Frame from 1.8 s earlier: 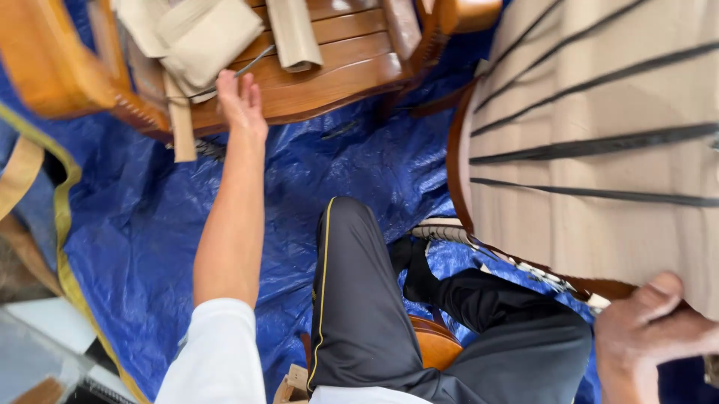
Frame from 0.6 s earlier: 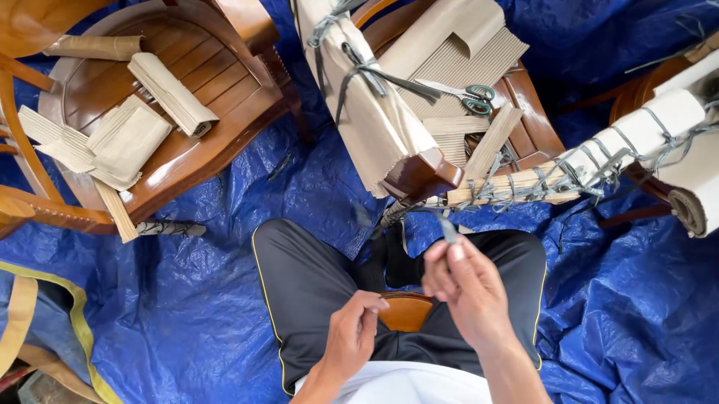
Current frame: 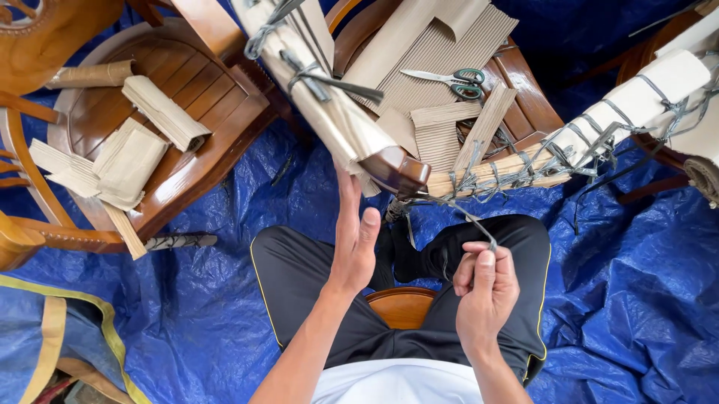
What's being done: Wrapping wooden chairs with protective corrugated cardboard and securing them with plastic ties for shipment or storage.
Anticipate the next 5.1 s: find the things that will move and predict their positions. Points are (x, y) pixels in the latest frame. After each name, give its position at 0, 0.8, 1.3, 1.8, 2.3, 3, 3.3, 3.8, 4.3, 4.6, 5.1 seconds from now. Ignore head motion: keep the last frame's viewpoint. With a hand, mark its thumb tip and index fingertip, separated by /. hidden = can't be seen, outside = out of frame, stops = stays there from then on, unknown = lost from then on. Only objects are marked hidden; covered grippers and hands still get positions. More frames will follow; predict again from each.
grey plastic tie strip: (479, 227) (440, 218) (471, 132) (454, 141) (460, 144) (498, 133) (475, 164) (401, 237) (392, 267) (388, 249) (454, 248)
left hand: (370, 216)/(337, 157) (348, 180)/(341, 177) (350, 177)/(352, 180) (356, 186)/(354, 184) (364, 174)/(358, 161) (366, 197)/(344, 181) (372, 218)/(342, 176) (364, 256)/(380, 247) (381, 274)/(386, 251) (358, 244)/(363, 230) (364, 189)/(362, 170)
right hand: (487, 253)/(469, 252) (449, 239)/(449, 220) (401, 169)/(436, 119) (378, 166)/(394, 122) (379, 161)/(392, 122) (478, 161)/(464, 145) (466, 203)/(455, 188) (369, 289)/(362, 281) (361, 311)/(363, 307) (420, 259)/(423, 238) unknown

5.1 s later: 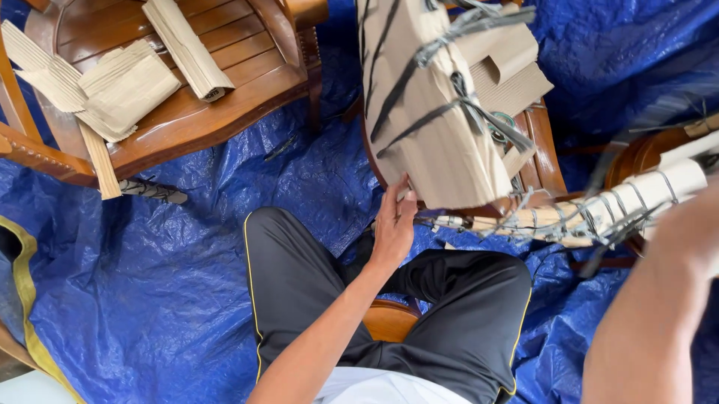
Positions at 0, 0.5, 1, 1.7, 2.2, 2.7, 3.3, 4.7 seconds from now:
grey plastic tie strip: (475, 270) (530, 282) (517, 319) (433, 248) (363, 191) (376, 198) (447, 185) (542, 170)
left hand: (411, 193)/(404, 174) (393, 185)/(389, 181) (391, 202)/(389, 196) (362, 203)/(368, 203) (335, 198)/(332, 210) (355, 203)/(345, 195) (457, 189)/(456, 179) (526, 202)/(527, 193)

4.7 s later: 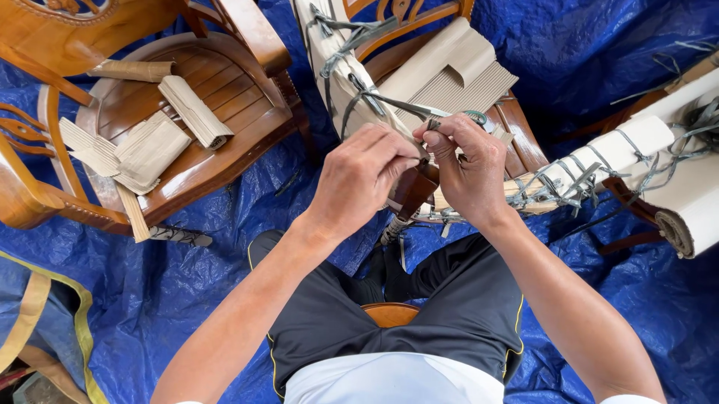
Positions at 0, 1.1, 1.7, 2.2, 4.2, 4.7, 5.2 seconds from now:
grey plastic tie strip: (425, 137) (437, 126) (423, 237) (384, 259) (193, 83) stops
folded corrugated cardboard piece: (151, 150) (151, 150) (151, 150) (151, 150) (163, 145) (126, 129) (43, 95)
left hand: (415, 163)/(412, 155) (371, 126)/(366, 125) (352, 254)/(351, 236) (393, 304)/(372, 267) (197, 153)/(166, 131) unknown
right hand: (426, 133)/(424, 135) (427, 124)/(429, 128) (404, 272)/(399, 278) (327, 381)/(331, 373) unknown

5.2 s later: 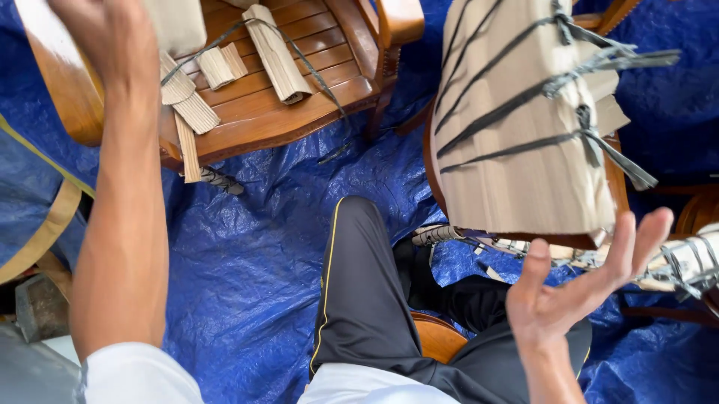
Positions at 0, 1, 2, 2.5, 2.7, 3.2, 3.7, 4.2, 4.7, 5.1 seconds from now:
folded corrugated cardboard piece: (174, 25) (710, 380) outside (675, 242) (683, 239) outside outside outside outside outside
left hand: outside (581, 361)/(595, 348) (565, 177)/(587, 147) (579, 156)/(596, 146) (573, 164)/(583, 153) (573, 162)/(586, 149) (578, 197)/(583, 166) (582, 197)/(595, 151) (604, 183)/(611, 164) (607, 165)/(597, 180)
right hand: (533, 241)/(620, 223) (527, 334)/(568, 290) (556, 282)/(589, 233) (574, 267)/(574, 253) (569, 259)/(571, 233) (652, 262)/(628, 218) (636, 234)/(624, 205) (614, 239)/(594, 206) (613, 233)/(600, 205) (632, 256)/(606, 209)

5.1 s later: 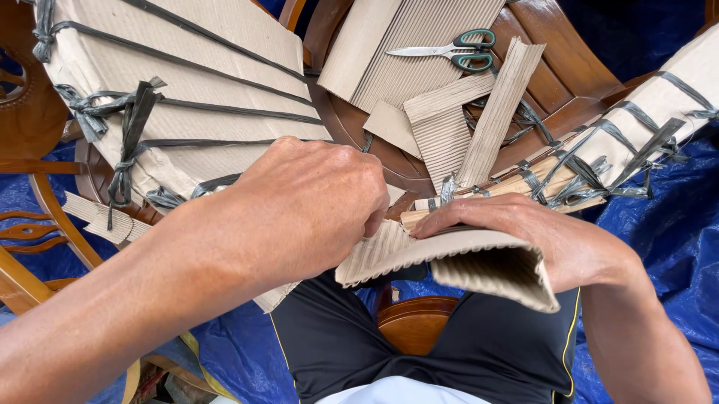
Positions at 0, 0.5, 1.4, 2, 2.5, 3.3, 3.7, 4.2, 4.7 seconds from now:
folded corrugated cardboard piece: (455, 258) (408, 299) (393, 280) (404, 286) (384, 279) (392, 282) (376, 294) (362, 294) (367, 289)
left hand: (354, 213)/(364, 228) (346, 235)/(344, 220) (344, 277)/(339, 223) (371, 286)/(311, 233) (370, 285)/(312, 222) (329, 271)/(329, 213) (341, 232)/(337, 223) (358, 209)/(374, 177) (348, 235)/(360, 193)
right hand: (461, 296)/(420, 234) (428, 302)/(402, 233) (424, 288)/(382, 206) (480, 337)/(387, 223) (394, 290)/(370, 216) (404, 272)/(380, 212) (392, 282)/(371, 220) (384, 279)/(370, 221) (382, 239)/(375, 232)

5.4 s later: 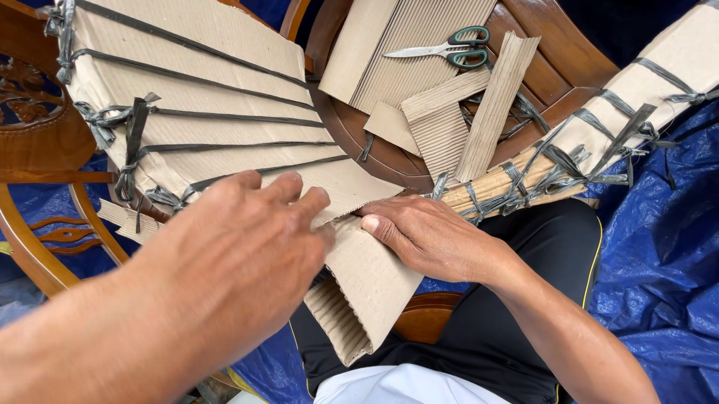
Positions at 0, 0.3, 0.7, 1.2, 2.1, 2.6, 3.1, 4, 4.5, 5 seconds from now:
folded corrugated cardboard piece: (365, 286) (365, 283) (379, 286) (391, 280) (386, 264) (382, 268) (371, 285) (362, 269) (364, 241) (362, 234)
left hand: (302, 267)/(294, 236) (299, 259)/(292, 223) (310, 249)/(287, 219) (309, 230)/(298, 205) (306, 213)/(299, 196) (283, 234)/(308, 179) (272, 234)/(273, 218) (292, 238)/(285, 226) (303, 225)/(313, 199) (352, 184)/(343, 167)
right hand: (364, 219)/(364, 226) (362, 214)/(378, 232) (363, 206)/(376, 229) (371, 225)/(357, 204) (363, 214)/(351, 211) (365, 219)/(345, 198) (337, 240)/(320, 219) (371, 311)/(371, 215) (397, 265)/(370, 195) (397, 262)/(383, 179)

